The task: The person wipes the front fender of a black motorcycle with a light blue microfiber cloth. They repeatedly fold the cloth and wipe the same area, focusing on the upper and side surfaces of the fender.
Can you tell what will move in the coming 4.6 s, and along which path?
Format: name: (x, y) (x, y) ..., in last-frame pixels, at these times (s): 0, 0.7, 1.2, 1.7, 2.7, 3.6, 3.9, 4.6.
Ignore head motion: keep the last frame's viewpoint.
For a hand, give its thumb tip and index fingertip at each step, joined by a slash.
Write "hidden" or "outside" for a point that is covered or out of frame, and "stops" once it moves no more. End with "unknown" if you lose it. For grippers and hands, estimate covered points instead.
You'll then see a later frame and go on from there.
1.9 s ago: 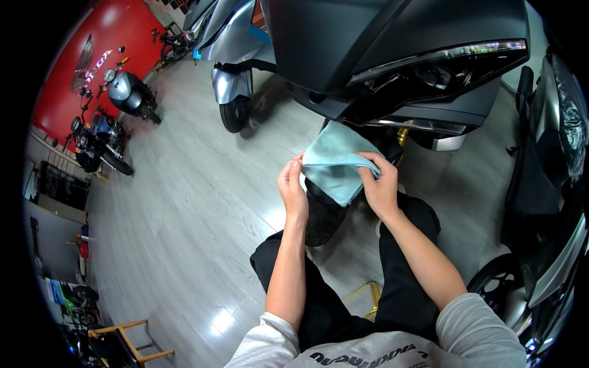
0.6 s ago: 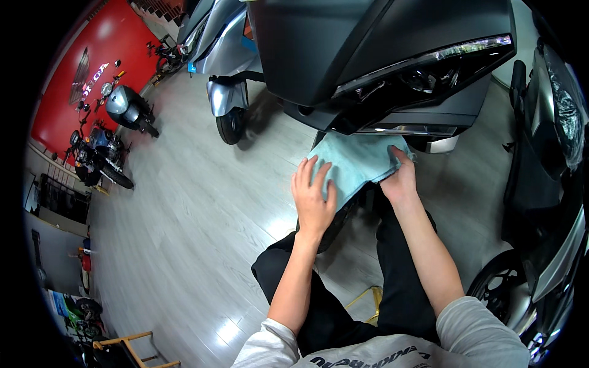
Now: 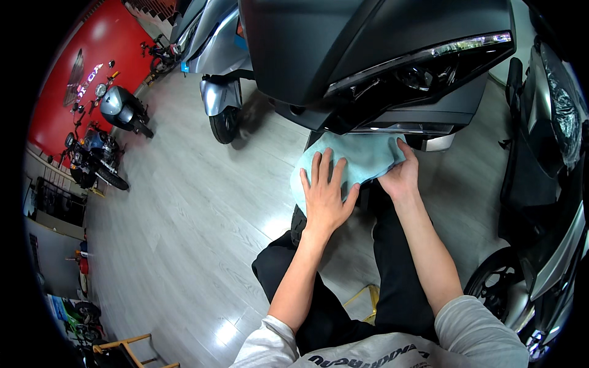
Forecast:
light blue microfiber cloth: (352, 164) (353, 161) (355, 160) (352, 162) (326, 171) (324, 176) (328, 176) (340, 163)
left hand: (353, 186)/(343, 161) (355, 182)/(345, 155) (354, 181)/(343, 152) (354, 178)/(340, 147) (283, 167)/(293, 162) (295, 164)/(294, 164) (301, 163)/(297, 165) (307, 158)/(306, 166)
right hand: (398, 140)/(389, 133) (402, 141)/(389, 131) (397, 141)/(386, 133) (390, 143)/(376, 134) (304, 213)/(301, 181) (346, 168)/(350, 157) (356, 157)/(360, 151) (370, 127)/(371, 126)

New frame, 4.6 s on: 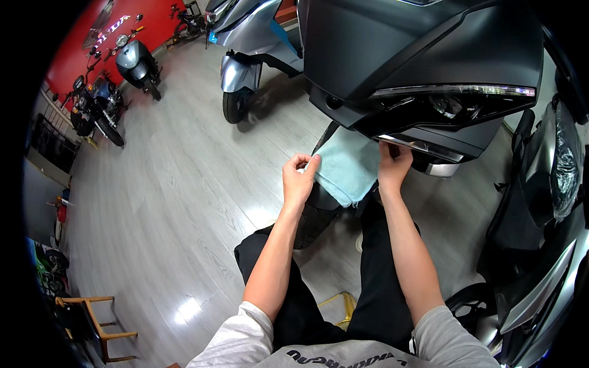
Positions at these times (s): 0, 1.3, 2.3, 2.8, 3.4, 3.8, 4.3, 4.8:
light blue microfiber cloth: (348, 167) (344, 170) (342, 170) (343, 142) (350, 139) (376, 143) hidden hidden
left hand: (318, 156)/(315, 163) (311, 151)/(312, 163) (310, 167)/(302, 160) (318, 172)/(314, 161) (317, 174)/(314, 162) (325, 174)/(319, 161) (344, 191)/(317, 161) (356, 198)/(324, 157)
right hand: (383, 140)/(385, 140) (329, 195)/(328, 184) (320, 177)/(321, 155) (331, 131)/(337, 130) (343, 123)/(341, 121) (376, 132)/(381, 124) unknown

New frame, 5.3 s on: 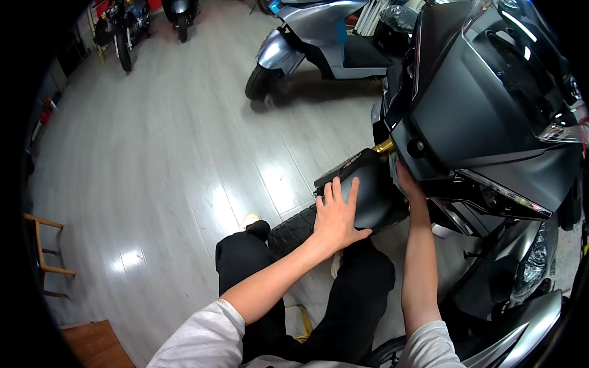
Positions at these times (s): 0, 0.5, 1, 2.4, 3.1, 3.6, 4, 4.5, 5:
light blue microfiber cloth: hidden (374, 196) (374, 209) (392, 205) (391, 203) (367, 207) (371, 197) (375, 184) (379, 179)
left hand: (364, 229)/(353, 178) (344, 221)/(345, 182) (321, 207)/(321, 188) outside outside outside outside (349, 336)/(343, 337) (326, 177)/(324, 173)

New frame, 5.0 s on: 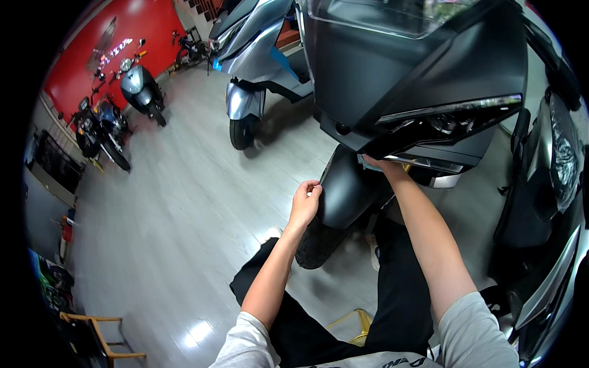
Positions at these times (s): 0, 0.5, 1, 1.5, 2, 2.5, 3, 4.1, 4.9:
light blue microfiber cloth: (370, 164) (356, 160) (348, 174) (363, 180) (362, 157) (358, 154) (359, 154) (354, 161) (351, 160)
left hand: (317, 184)/(316, 182) (325, 185)/(330, 180) (323, 186)/(329, 180) (326, 185)/(328, 175) (330, 178)/(332, 170) (329, 178)/(331, 169) (330, 178)/(331, 171) stops
right hand: (360, 142)/(364, 137) (352, 152)/(356, 148) (328, 186)/(327, 173) (355, 187)/(352, 165) (361, 145)/(365, 136) (355, 143)/(361, 140) (357, 143)/(360, 138) (333, 164)/(334, 159) (330, 166)/(334, 164)

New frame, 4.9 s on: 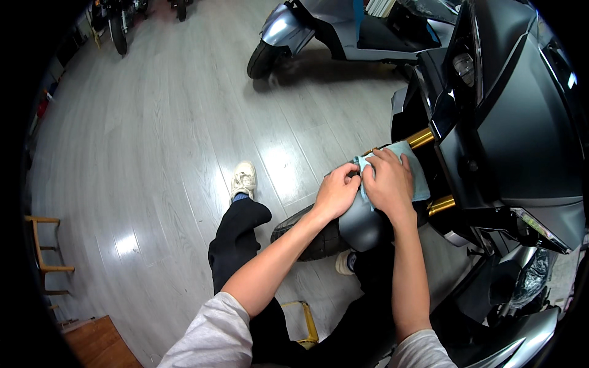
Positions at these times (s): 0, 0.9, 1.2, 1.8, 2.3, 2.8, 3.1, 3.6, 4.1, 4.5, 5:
light blue microfiber cloth: (396, 173) (395, 174) (394, 173) (391, 170) (383, 156) (378, 156) (381, 155) (399, 174) (407, 166) (405, 191) (409, 170)
left hand: (357, 177)/(358, 170) (357, 179)/(357, 171) (354, 180)/(355, 173) (351, 179)/(349, 174) (351, 182)/(349, 171) (353, 184)/(351, 175) (352, 183)/(350, 178) (354, 182)/(350, 180) (355, 182)/(352, 178) (363, 182)/(358, 175) (365, 185)/(362, 172)
right hand: (371, 167)/(372, 163) (371, 167)/(371, 165) (369, 169)/(370, 166) (361, 172)/(363, 172) (356, 163)/(359, 163) (351, 165)/(356, 163) (353, 165)/(359, 163) (387, 166)/(387, 156) (411, 158)/(409, 151) (400, 189)/(402, 166) (415, 160)/(417, 156)

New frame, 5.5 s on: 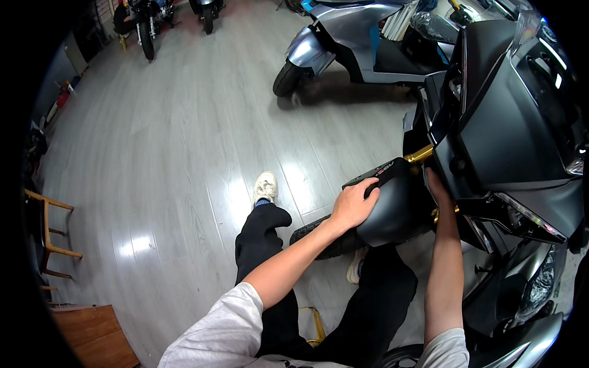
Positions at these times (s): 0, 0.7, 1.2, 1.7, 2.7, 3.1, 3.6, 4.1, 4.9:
light blue microfiber cloth: (427, 180) (412, 213) (396, 229) (386, 230) (394, 176) (402, 173) (415, 193) (407, 198) (408, 184)
left hand: (378, 190)/(375, 179) (358, 196)/(356, 187) (322, 242)/(324, 226) (291, 266)/(295, 253) (359, 189)/(355, 199) (369, 189)/(357, 200) (370, 194)/(353, 200) stops
right hand: (436, 165)/(431, 161) (402, 206)/(423, 194) (406, 228)/(412, 226) (400, 229)/(398, 227) (399, 164)/(403, 156) (409, 167)/(415, 160) (411, 186)/(417, 185) (413, 180)/(420, 176) (429, 177)/(431, 166)

